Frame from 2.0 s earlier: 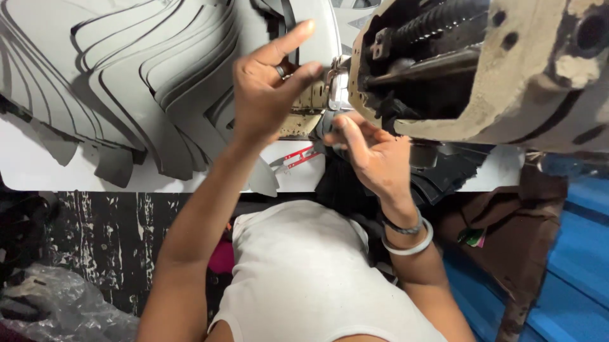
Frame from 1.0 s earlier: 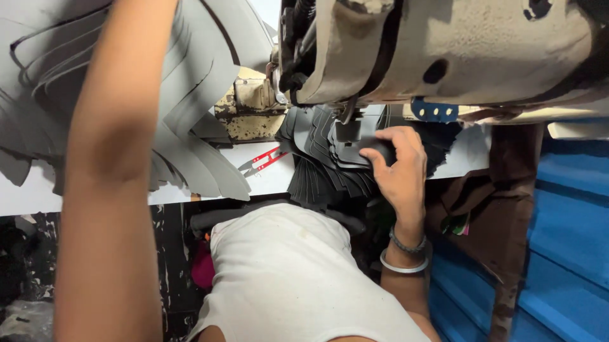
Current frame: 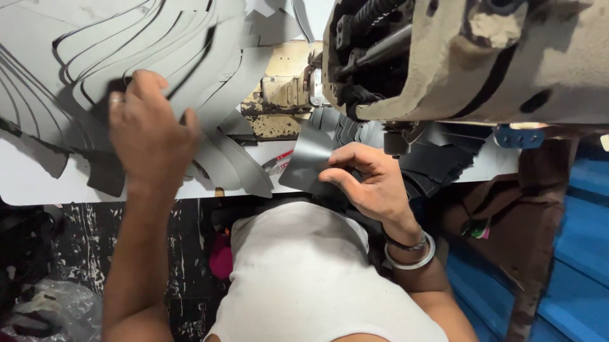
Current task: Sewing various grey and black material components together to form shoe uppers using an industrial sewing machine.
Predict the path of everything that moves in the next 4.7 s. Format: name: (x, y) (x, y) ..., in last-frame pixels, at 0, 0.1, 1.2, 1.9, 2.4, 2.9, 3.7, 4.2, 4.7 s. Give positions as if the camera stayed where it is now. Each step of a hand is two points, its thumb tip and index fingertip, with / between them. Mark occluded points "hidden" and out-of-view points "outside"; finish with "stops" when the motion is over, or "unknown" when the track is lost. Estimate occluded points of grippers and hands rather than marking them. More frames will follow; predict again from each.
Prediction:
grey curved shoe panel: (195, 81) (189, 77) (295, 160) (302, 188) (276, 199) (266, 185) (300, 133) (306, 105) (304, 104)
black lining piece: (309, 161) (307, 160) (306, 210) (310, 121) hidden hidden hidden hidden hidden
left hand: (190, 110)/(161, 85) (177, 102)/(153, 93) (285, 178)/(287, 163) (295, 158)/(289, 133) (296, 131)/(295, 106) (295, 113)/(298, 87) (286, 129)/(295, 108) (294, 131)/(294, 122) (287, 104)/(267, 66)
right hand: (324, 175)/(331, 168) (326, 170)/(331, 165) (316, 188)/(309, 183) (315, 225)/(311, 218) (287, 235)/(278, 228) (270, 221)/(263, 211) (322, 166)/(314, 153) (363, 105)/(339, 92) (314, 138)/(318, 121)

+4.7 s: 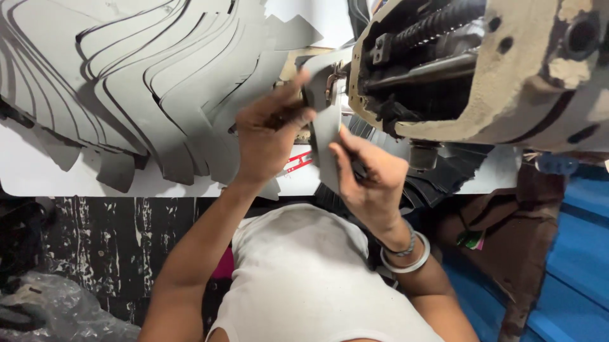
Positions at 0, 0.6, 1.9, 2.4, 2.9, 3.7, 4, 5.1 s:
grey curved shoe panel: (324, 109) (322, 76) (304, 49) hidden hidden hidden hidden hidden
grey curved shoe panel: hidden hidden (190, 69) (247, 133) (309, 154) (315, 202) (283, 194) (319, 138)
black lining piece: hidden hidden (410, 158) (334, 149) (310, 210) (266, 218) (244, 222) (298, 79)
left hand: (311, 109)/(294, 70) (300, 136)/(305, 119) (193, 100)/(172, 74) (240, 131)/(238, 115) (303, 163)/(312, 153) (330, 153)/(329, 131) (314, 136)/(317, 115) (312, 122)/(317, 101)
right hand: (335, 145)/(341, 128) (321, 157)/(323, 157) (413, 148)/(425, 143) (361, 155)/(357, 147) (333, 187)/(327, 180) (327, 246)/(324, 236) (288, 236)/(284, 226) (344, 178)/(336, 166)

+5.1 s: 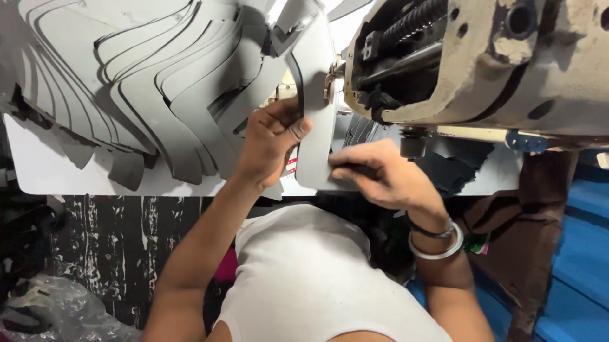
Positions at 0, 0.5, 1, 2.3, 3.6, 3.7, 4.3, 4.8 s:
grey curved shoe panel: (316, 138) (318, 99) (320, 109) (310, 50) (302, 62) stops
black lining piece: (295, 81) (302, 62) hidden hidden hidden hidden hidden hidden
grey curved shoe panel: hidden hidden hidden hidden (194, 85) (195, 85) (258, 141) (302, 168)
black lining piece: hidden hidden hidden hidden (329, 173) (325, 174) (310, 148) (306, 216)
left hand: (309, 121)/(314, 102) (315, 137)/(313, 129) (314, 100)/(300, 64) (318, 91)/(310, 51) (205, 114)/(180, 98) (202, 113)/(181, 98) (245, 131)/(245, 123) (295, 165)/(303, 159)
right hand: (339, 174)/(331, 162) (382, 107)/(351, 100) (331, 141)/(337, 126) (330, 118)/(322, 127) (352, 180)/(352, 169) (348, 183)/(346, 171) (335, 159)/(331, 148) (325, 191)/(319, 186)

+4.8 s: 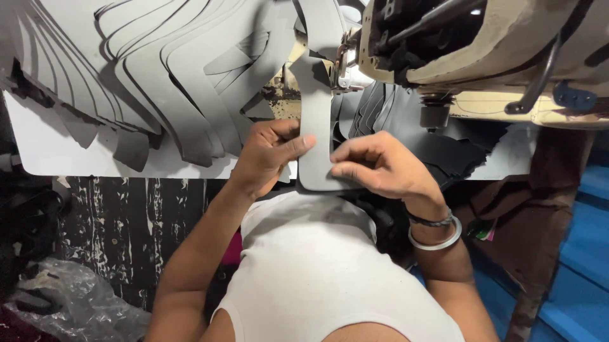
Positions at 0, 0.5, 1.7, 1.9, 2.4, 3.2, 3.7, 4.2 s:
grey curved shoe panel: (316, 143) (337, 154) (302, 137) (311, 127) (337, 82) (341, 70) (331, 55) (333, 14)
black lining piece: (319, 192) (337, 79) (258, 178) (274, 173) (313, 56) (315, 47) (317, 42) (317, 15)
left hand: (309, 138)/(317, 133) (328, 117)/(326, 96) (327, 70)/(331, 50) (322, 65)/(326, 38) (318, 116)/(328, 104) (325, 63)/(314, 29) (313, 112)/(317, 97) (317, 103)/(323, 73)
right hand: (339, 166)/(333, 161) (345, 194)/(346, 183) (298, 194)/(298, 183) (315, 180)/(315, 169) (352, 136)/(349, 122) (349, 112)/(355, 93) (333, 136)/(336, 130) (331, 114)/(325, 120)

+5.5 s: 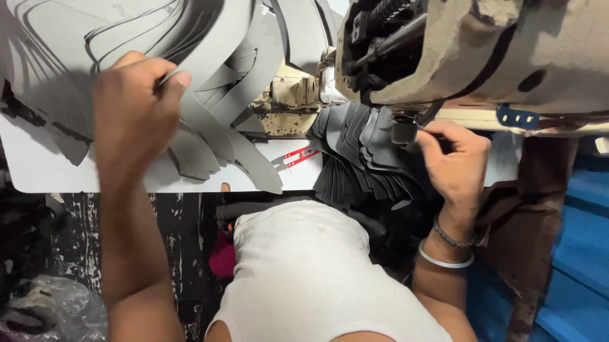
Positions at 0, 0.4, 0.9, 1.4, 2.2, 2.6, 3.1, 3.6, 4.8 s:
grey curved shoe panel: (195, 76) (292, 132) (312, 167) (307, 188) (278, 165) (304, 140) (311, 104) (311, 84) (308, 59)
black lining piece: (409, 152) (319, 145) (329, 171) (289, 197) (290, 119) (290, 80) (294, 60) hidden hidden
left hand: (183, 79)/(170, 79) (278, 145)/(278, 141) (310, 140)/(309, 127) (325, 134)/(321, 109) (312, 97)/(313, 75) (301, 109)/(307, 95) (308, 137)/(307, 125) (308, 88)/(302, 67) (310, 107)/(310, 76)
right hand: (418, 132)/(423, 125) (338, 152)/(332, 138) (328, 205)/(330, 200) (311, 232)/(318, 226) (286, 210)/(284, 200) (320, 176)/(317, 169) (363, 120)/(349, 99) (390, 98)/(342, 96) (324, 120)/(316, 124)

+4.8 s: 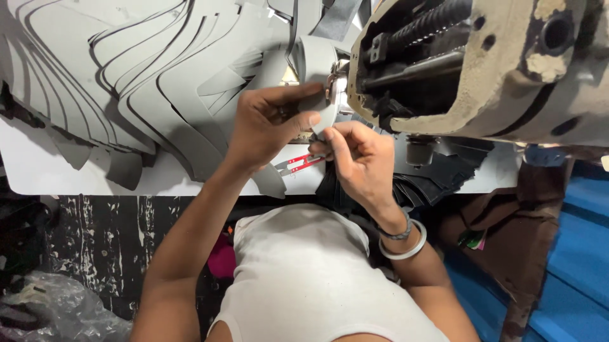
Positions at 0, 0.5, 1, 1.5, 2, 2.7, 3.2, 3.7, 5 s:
grey curved shoe panel: (319, 71) (332, 42) (317, 60) (303, 69) (303, 69) (303, 69) (303, 69) (303, 69) hidden
grey curved shoe panel: hidden hidden hidden (195, 77) (289, 141) (315, 187) (301, 203) (280, 197) (320, 110)
black lining piece: hidden hidden (398, 162) (369, 153) (309, 158) (340, 155) hidden hidden hidden
left hand: (316, 117)/(317, 86) (328, 62)/(319, 8) (286, 18)/(273, 0) (191, 91)/(186, 85) (271, 154)/(273, 139) (321, 158)/(317, 134) (325, 149)/(325, 130) (313, 135)/(318, 109) (314, 147)/(312, 136)
right hand: (330, 131)/(322, 135) (358, 130)/(352, 134) (403, 163)/(419, 148) (397, 160)/(399, 158) (331, 163)/(321, 147) (319, 229)/(321, 220) (304, 253)/(305, 240) (280, 238)/(279, 228) (375, 123)/(352, 104)

